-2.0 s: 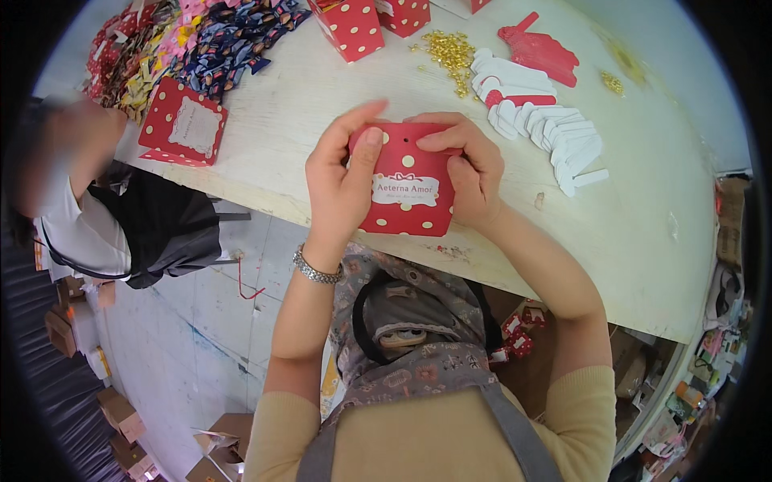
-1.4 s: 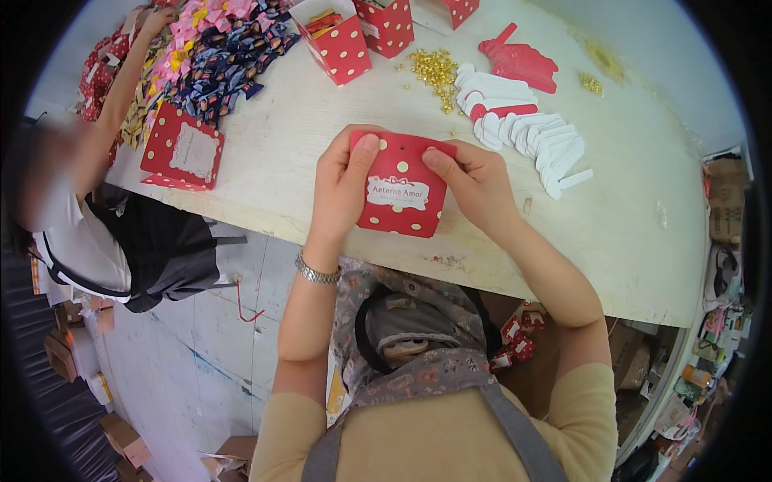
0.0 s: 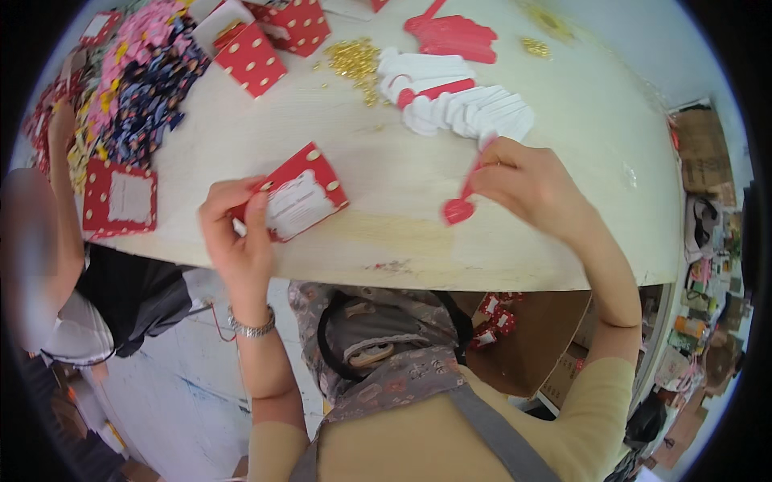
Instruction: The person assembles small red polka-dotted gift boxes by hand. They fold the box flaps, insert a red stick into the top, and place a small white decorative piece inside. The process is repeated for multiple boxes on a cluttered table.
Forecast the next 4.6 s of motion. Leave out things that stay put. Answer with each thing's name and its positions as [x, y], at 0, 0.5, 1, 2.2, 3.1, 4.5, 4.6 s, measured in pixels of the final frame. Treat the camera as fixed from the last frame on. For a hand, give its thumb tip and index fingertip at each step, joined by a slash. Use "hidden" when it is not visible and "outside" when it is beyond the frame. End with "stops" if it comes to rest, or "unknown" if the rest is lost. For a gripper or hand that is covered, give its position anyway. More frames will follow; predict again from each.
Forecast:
red and white paper handle strip: [466, 193] [247, 165] [249, 180] [278, 166] [298, 171] [329, 194] [331, 195]
left hand: [259, 194]/[253, 187] [296, 201]/[283, 195] [296, 199]/[282, 200] [325, 217]/[299, 215] [321, 227]/[291, 212] [319, 239]/[297, 218] [319, 240]/[298, 220]
right hand: [490, 195]/[489, 186] [361, 129]/[353, 121] [390, 133]/[392, 127] [338, 207]/[321, 198] [332, 215]/[324, 209] [347, 229]/[326, 220] [348, 229]/[328, 221]

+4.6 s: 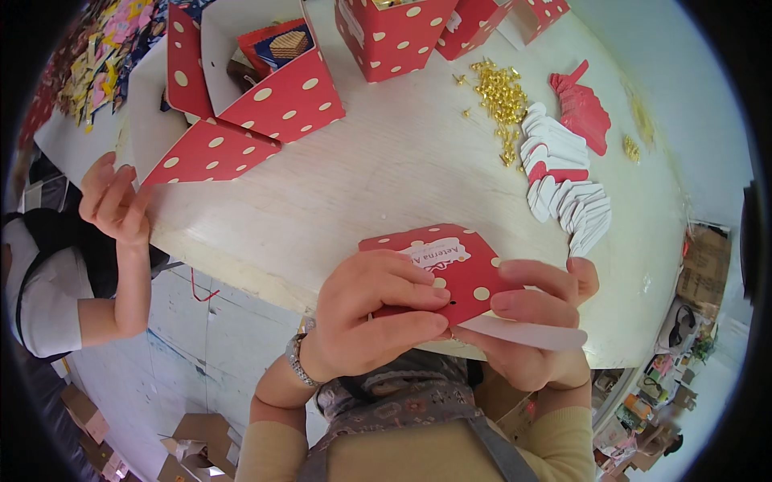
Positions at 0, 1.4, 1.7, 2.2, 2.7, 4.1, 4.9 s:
red polka-dot gift box: [437, 271] [415, 283] [435, 280] [427, 268] [429, 269] [422, 269] [423, 284]
red and white paper handle strip: [521, 333] [443, 309] [434, 260] [401, 324] [406, 331] [412, 345] [419, 330]
small gold split pin: hidden [429, 278] hidden hidden hidden [419, 309] [426, 310]
left hand: [446, 333]/[444, 320] [381, 293]/[405, 315] [409, 271]/[440, 279] [399, 312]/[377, 293] [424, 326]/[400, 312] [409, 324]/[404, 310] [397, 313]/[407, 305]
right hand: [474, 326]/[469, 322] [436, 296]/[455, 284] [438, 303]/[457, 292] [432, 326]/[442, 317] [429, 333]/[446, 313] [434, 328]/[447, 320] [436, 313]/[459, 326]

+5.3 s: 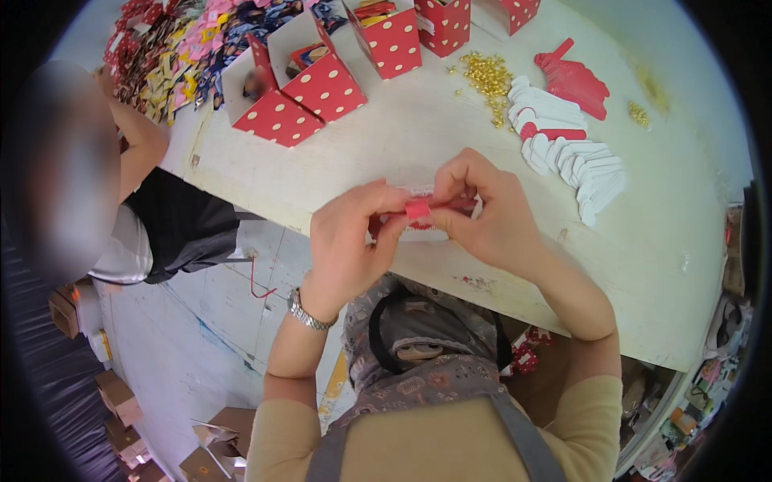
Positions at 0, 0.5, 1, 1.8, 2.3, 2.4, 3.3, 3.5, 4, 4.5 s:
red polka-dot gift box: [420, 217] [421, 238] [434, 243] hidden hidden hidden hidden hidden hidden hidden
red polka-dot gift box: [268, 106] [268, 106] [268, 106] [415, 179] [436, 192] [445, 204] [443, 212] [445, 220] [443, 226] [431, 186]
red and white paper handle strip: [417, 210] [421, 207] [436, 218] hidden hidden hidden hidden hidden hidden hidden
left hand: [404, 215]/[398, 195] [419, 220]/[397, 182] [426, 230]/[418, 208] [438, 262]/[340, 210] [403, 190]/[399, 175] [413, 192]/[414, 185] [427, 167]/[433, 166] [428, 181]/[434, 178] [433, 180]/[433, 176] [399, 157]/[395, 130]
right hand: [424, 219]/[431, 193] [425, 220]/[436, 206] [438, 240]/[444, 224] [437, 246]/[470, 204] [468, 215]/[486, 195] [474, 209]/[490, 196] [483, 180]/[470, 171] [487, 194]/[473, 191] [491, 211]/[474, 207] [466, 204]/[475, 180]

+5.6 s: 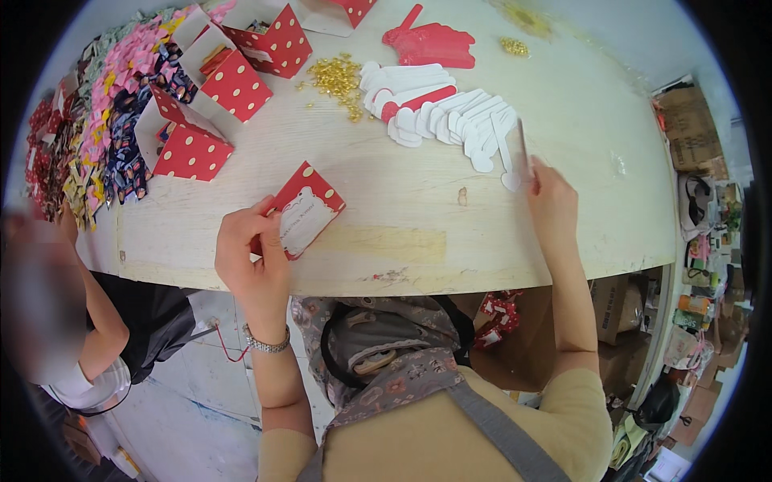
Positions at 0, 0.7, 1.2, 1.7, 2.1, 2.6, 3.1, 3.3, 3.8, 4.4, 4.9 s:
red polka-dot gift box: [302, 212] [301, 205] [295, 207] [301, 194] [298, 201] [302, 195] [308, 210] [302, 208] [304, 212] [313, 217] [318, 221]
red and white paper handle strip: [521, 151] [286, 220] [271, 229] [302, 229] [301, 228] [329, 207] [366, 229] [355, 229] [364, 241] [365, 268] [369, 270]
small gold split pin: hidden [354, 119] [337, 150] [318, 189] [302, 225] hidden hidden hidden hidden hidden hidden
left hand: [274, 217]/[272, 213] [284, 213]/[276, 211] [278, 216]/[270, 211] [289, 217]/[285, 210] [310, 232]/[288, 218] [315, 232]/[295, 218] [324, 242]/[307, 229] [315, 239]/[306, 232] [312, 244]/[301, 231] [319, 260]/[311, 264] [326, 272]/[306, 267]
right hand: [534, 180]/[533, 166] [367, 134]/[360, 123] [347, 196]/[336, 186] [313, 219]/[305, 207] [326, 237]/[309, 221] [343, 234]/[313, 213] [367, 237]/[346, 229] [351, 231]/[327, 225] [363, 232]/[331, 227] [366, 249]/[346, 246] [362, 236]/[365, 255]

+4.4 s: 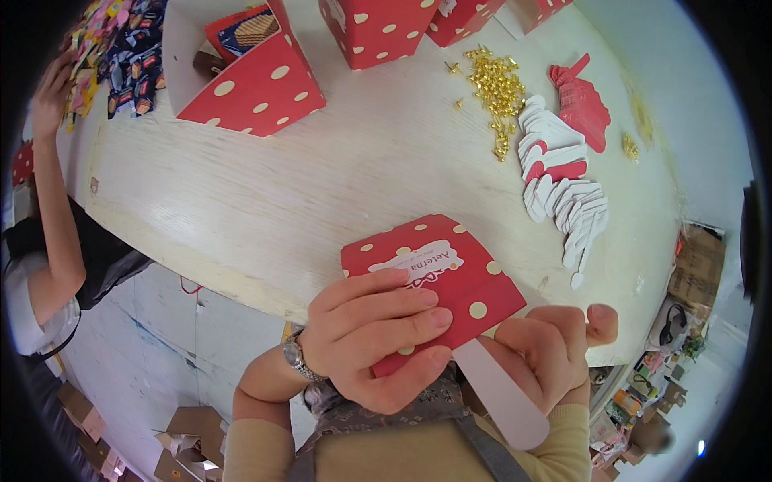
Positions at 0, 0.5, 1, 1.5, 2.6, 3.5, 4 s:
red polka-dot gift box: [432, 283] [434, 288] [429, 280] [435, 282] [431, 281] [423, 307] [426, 287]
red and white paper handle strip: [499, 392] [517, 409] [522, 381] [526, 351] [512, 394] [413, 283] [395, 333]
left hand: [428, 345]/[430, 361] [430, 359]/[437, 377] [445, 336]/[427, 334] [432, 346]/[418, 315] [428, 342]/[432, 340] [379, 272]/[421, 271] [384, 322]/[383, 291]
right hand: [487, 353]/[476, 351] [489, 337]/[490, 365] [477, 353]/[478, 350] [480, 340]/[477, 330] [477, 333]/[472, 341] [431, 323]/[459, 305] [426, 337]/[456, 328]

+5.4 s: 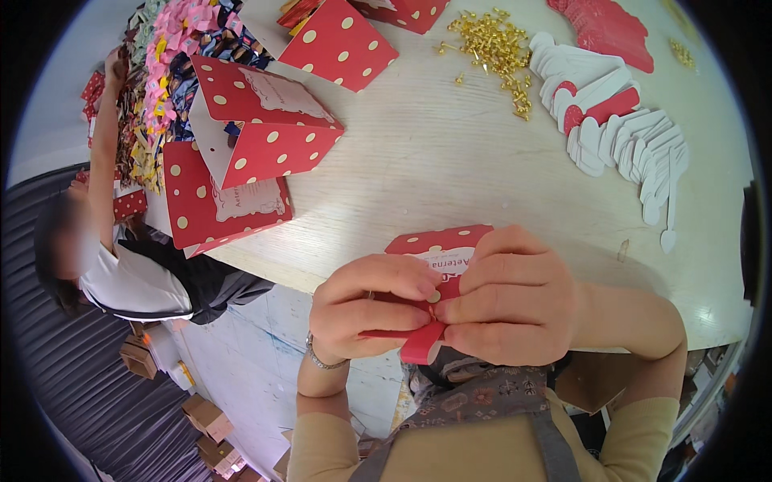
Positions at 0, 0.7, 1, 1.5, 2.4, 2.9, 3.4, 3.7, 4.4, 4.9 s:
red polka-dot gift box: [437, 268] [413, 286] [434, 309] [456, 318] hidden hidden hidden hidden hidden hidden
red polka-dot gift box: [227, 199] [227, 199] [227, 199] [227, 199] [273, 266] [391, 226] [443, 221] [446, 177] [449, 202] [454, 200]
red and white paper handle strip: [421, 345] [418, 327] [431, 309] [458, 308] hidden hidden hidden hidden hidden hidden
left hand: [431, 323]/[422, 315] [426, 319]/[387, 314] [440, 312]/[411, 295] [450, 320]/[435, 321] [321, 295]/[256, 310] [340, 277]/[322, 219] [373, 190]/[390, 195] [389, 141]/[371, 137] [384, 159]/[399, 143] [391, 165]/[395, 145]
right hand: [459, 331]/[476, 328] [447, 327]/[456, 324] [446, 315]/[446, 307] [467, 288]/[465, 300] [444, 316]/[435, 228] [425, 282]/[465, 226] [472, 189]/[494, 192] [479, 137]/[487, 97] [483, 153]/[467, 166] [480, 164]/[459, 141]

